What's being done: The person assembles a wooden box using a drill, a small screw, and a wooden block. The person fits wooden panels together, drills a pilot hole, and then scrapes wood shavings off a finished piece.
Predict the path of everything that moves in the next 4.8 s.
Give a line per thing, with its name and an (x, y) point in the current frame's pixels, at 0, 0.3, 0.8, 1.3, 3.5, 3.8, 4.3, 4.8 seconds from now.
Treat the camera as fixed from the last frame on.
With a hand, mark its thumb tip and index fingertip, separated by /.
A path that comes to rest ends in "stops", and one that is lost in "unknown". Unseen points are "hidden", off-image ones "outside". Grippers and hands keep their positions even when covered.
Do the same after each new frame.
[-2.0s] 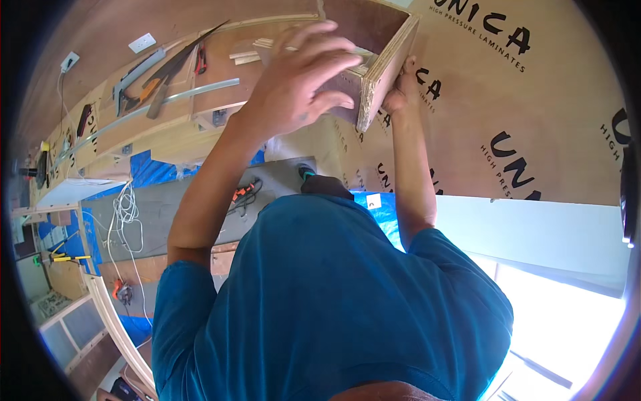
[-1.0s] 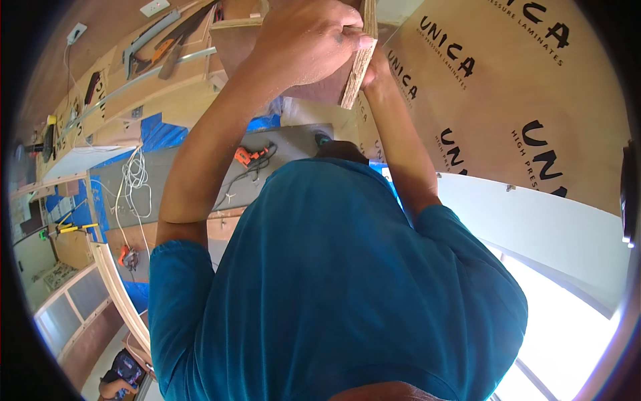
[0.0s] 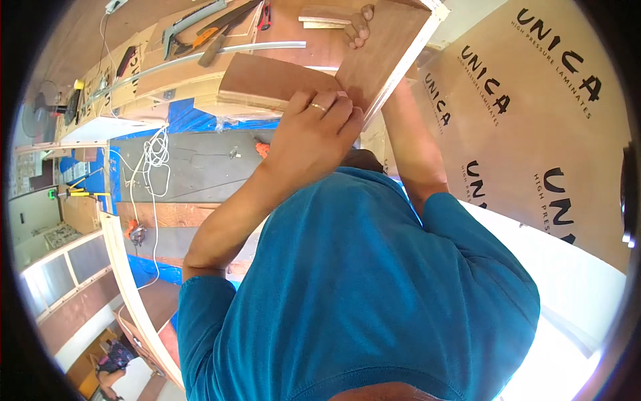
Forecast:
three-sided plywood box: (361, 65) (360, 70) (396, 29) (412, 62) (402, 62) (383, 57) (385, 92) (386, 107)
left hand: (346, 129)/(354, 115) (338, 139)/(347, 123) (312, 85)/(301, 65) (363, 95)/(362, 78) (346, 97)/(346, 75) (325, 67)/(337, 56) (286, 85)/(308, 73) (308, 93)/(328, 91)
right hand: (389, 12)/(372, 16) (402, 19)/(385, 20) (407, 21)/(391, 22) (407, 37)/(391, 37) (405, 65)/(388, 66) (395, 66)/(378, 68) (438, 67)/(417, 69) (462, 64)/(425, 61)

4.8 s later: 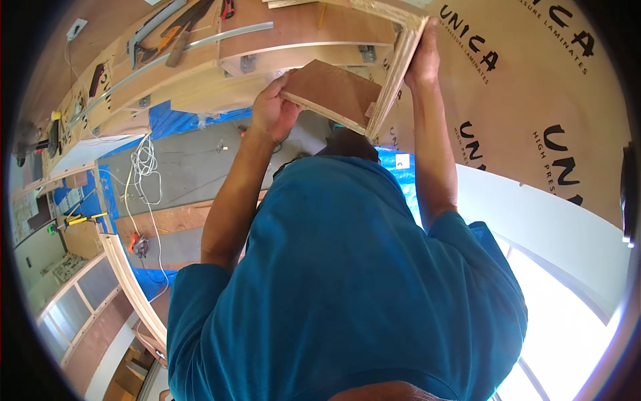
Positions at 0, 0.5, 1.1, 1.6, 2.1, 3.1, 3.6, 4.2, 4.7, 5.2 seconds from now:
three-sided plywood box: (366, 75) (373, 77) (380, 72) (374, 75) (428, 112) (276, 12) (245, 66) (248, 89) (253, 100) (262, 110)
left hand: (280, 74)/(302, 68) (296, 78)/(307, 69) (299, 78)/(305, 75) (297, 85)/(301, 78) (359, 87)/(363, 82) (232, 70)/(268, 87) (187, 64)/(182, 67) (186, 78)/(189, 72) (180, 89)/(187, 80) (195, 103)/(193, 89)
right hand: (442, 21)/(402, 23) (439, 23)/(408, 29) (427, 27)/(406, 34) (426, 30)/(403, 39) (486, 106)/(469, 103) outside outside/(242, 3) (242, 45)/(238, 49) (250, 23)/(247, 48) (263, 40)/(246, 59)

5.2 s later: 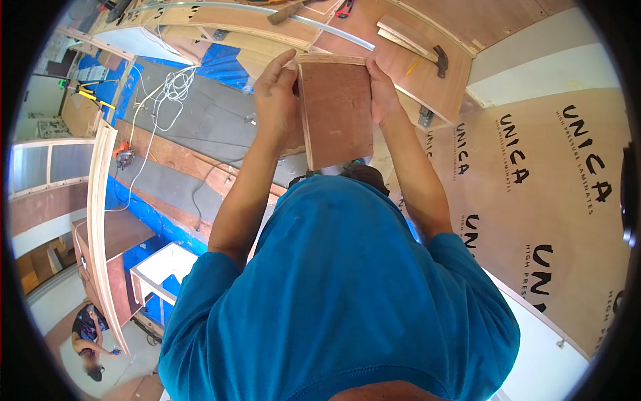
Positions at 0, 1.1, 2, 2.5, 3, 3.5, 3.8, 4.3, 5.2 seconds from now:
three-sided plywood box: (334, 110) (316, 70) (240, 123) (213, 96) (179, 68) (125, 78) (107, 64) (92, 75) (81, 88)
left hand: (292, 66)/(295, 54) (287, 103)/(280, 89) (240, 141)/(240, 127) (219, 188)/(223, 183) (203, 179)/(207, 181) (122, 118)/(125, 119) (125, 118)/(128, 120) (83, 80)/(86, 82) (70, 103)/(74, 100)
right hand: (369, 57)/(344, 62) (339, 67)/(333, 63) (259, 92)/(267, 91) (222, 51)/(228, 54) (188, 31)/(198, 33) (125, 43)/(132, 50) (111, 30)/(111, 38) (86, 58)/(92, 65) (76, 84)/(79, 88)

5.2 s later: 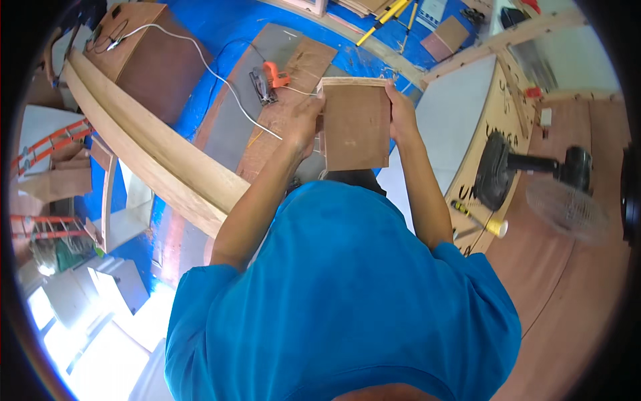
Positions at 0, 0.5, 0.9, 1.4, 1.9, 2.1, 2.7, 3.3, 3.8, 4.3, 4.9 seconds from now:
three-sided plywood box: (356, 123) (398, 80) (407, 56) (363, 2) outside outside outside outside outside outside outside
left hand: (324, 95)/(330, 104) (376, 48)/(377, 62) (393, 24)/(387, 37) outside outside outside outside outside (106, 23)/(111, 25) (95, 47)/(105, 46) (96, 46)/(100, 50)
right hand: (388, 82)/(373, 85) (428, 56)/(414, 60) (437, 39)/(422, 40) outside outside outside outside outside unknown

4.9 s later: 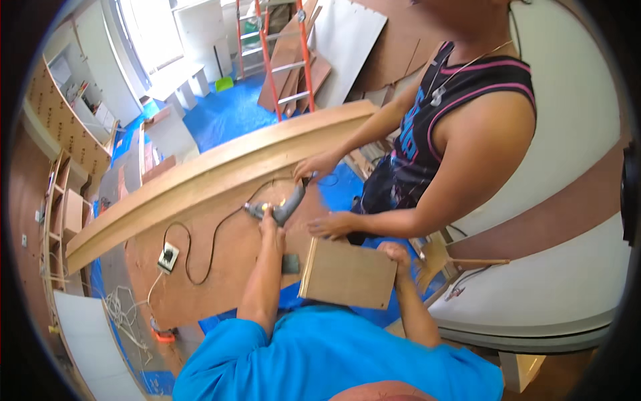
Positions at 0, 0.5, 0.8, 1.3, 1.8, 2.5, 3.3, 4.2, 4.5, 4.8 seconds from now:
three-sided plywood box: (349, 273) (353, 287) (357, 294) (356, 291) (274, 286) (205, 255) (196, 271) (165, 300) (164, 304) (167, 309)
gray corded electric drill: (278, 211) (280, 168) (291, 165) (268, 178) stops
left hand: (271, 204)/(269, 206) (279, 155)/(271, 160) (293, 153)/(284, 157) (325, 182)/(325, 180) (234, 308)/(238, 310) (192, 276)/(198, 280) (189, 302)/(198, 294) (175, 332)/(183, 324) (177, 337)/(181, 327) (179, 335)/(180, 328)
right hand: (390, 250)/(387, 258) (389, 262)/(392, 269) (397, 274)/(396, 281) (403, 271)/(393, 275) (323, 275)/(312, 272) (228, 270)/(232, 273) (215, 297)/(213, 284) (188, 309)/(192, 302) (193, 310)/(189, 302) (195, 310)/(189, 301)

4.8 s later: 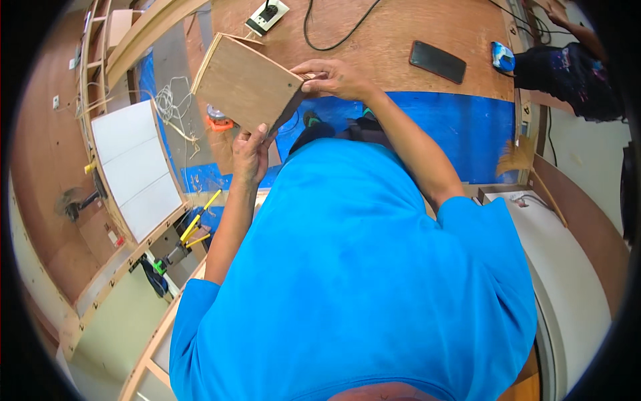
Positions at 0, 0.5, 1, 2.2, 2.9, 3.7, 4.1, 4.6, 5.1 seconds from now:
three-sided plywood box: (247, 86) (248, 92) (254, 93) (265, 82) stops
gray corded electric drill: hidden hidden hidden hidden hidden hidden hidden (479, 32) (459, 29)
left hand: (262, 127)/(262, 115) (258, 134)/(262, 123) (265, 126)/(265, 113) (290, 117)/(295, 108) (298, 136)/(303, 126) (318, 189)/(334, 171) (408, 125)/(406, 118) (320, 169)/(317, 170) (323, 196)/(323, 197)
right hand: (302, 87)/(292, 74) (299, 93)/(289, 78) (311, 80)/(308, 67) (317, 58)/(306, 46) (362, 135)/(367, 129) (496, 111)/(492, 107) (428, 51)/(434, 35) (403, 20)/(398, 15) (409, 33)/(398, 9)

